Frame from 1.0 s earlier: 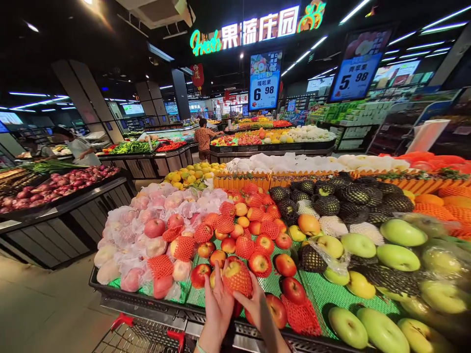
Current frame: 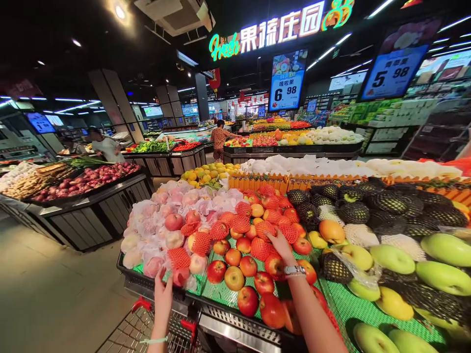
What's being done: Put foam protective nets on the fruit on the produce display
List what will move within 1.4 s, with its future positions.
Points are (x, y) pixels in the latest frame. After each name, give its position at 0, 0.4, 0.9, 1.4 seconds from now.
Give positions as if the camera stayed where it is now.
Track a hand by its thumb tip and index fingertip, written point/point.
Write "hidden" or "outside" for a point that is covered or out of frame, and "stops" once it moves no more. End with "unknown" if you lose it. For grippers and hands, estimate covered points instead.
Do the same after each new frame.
red foam net: (179, 258) (179, 256) (247, 303) (238, 327)
left hand: (173, 273)/(167, 268) (180, 257)/(178, 259) (234, 305)/(228, 291) (231, 315)/(232, 313)
right hand: (267, 230)/(270, 229) (281, 278)/(273, 270) (302, 312)/(285, 302) (254, 337)/(243, 334)

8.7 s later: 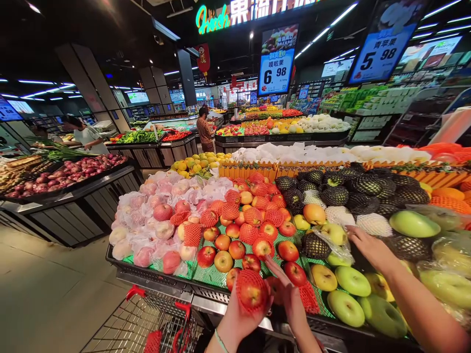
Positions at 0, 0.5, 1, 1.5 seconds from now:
red foam net: (249, 287) (229, 281) (243, 271) (261, 198)
red apple: (251, 293) (229, 281) (243, 271) (262, 199)
left hand: (241, 272)/(259, 276) (213, 272)/(226, 265) (230, 264)/(237, 262) (200, 284)/(214, 276)

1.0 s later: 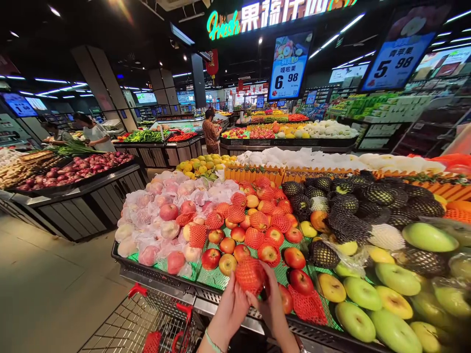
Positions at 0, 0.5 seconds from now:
red foam net: (250, 276) (268, 201)
red apple: (250, 276) (269, 203)
left hand: (237, 267)/(244, 265) (206, 285)/(220, 278)
right hand: (255, 284)/(264, 259) (267, 207)/(273, 198)

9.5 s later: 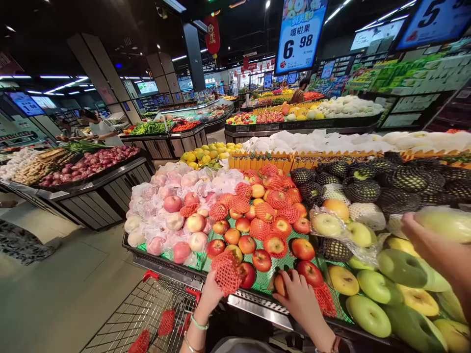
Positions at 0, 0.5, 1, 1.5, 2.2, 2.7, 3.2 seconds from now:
red foam net: (227, 273) (245, 280) (255, 278) (260, 295) (262, 271) (259, 273) (252, 271)
red-yellow apple: (282, 284) (290, 273) (268, 270) (257, 294) (261, 268) (259, 273) (252, 271)
left hand: (240, 286)/(233, 266) (251, 294)/(255, 276) (266, 301)/(270, 274) (254, 279)/(246, 292) (245, 283)/(253, 283) (254, 285)/(248, 268) (241, 275)/(233, 251)
right hand: (279, 289)/(280, 272) (288, 273)/(290, 261) (275, 271)/(270, 258) (260, 301)/(257, 261) (268, 273)/(270, 251) (264, 277)/(270, 255) (251, 277)/(258, 255)

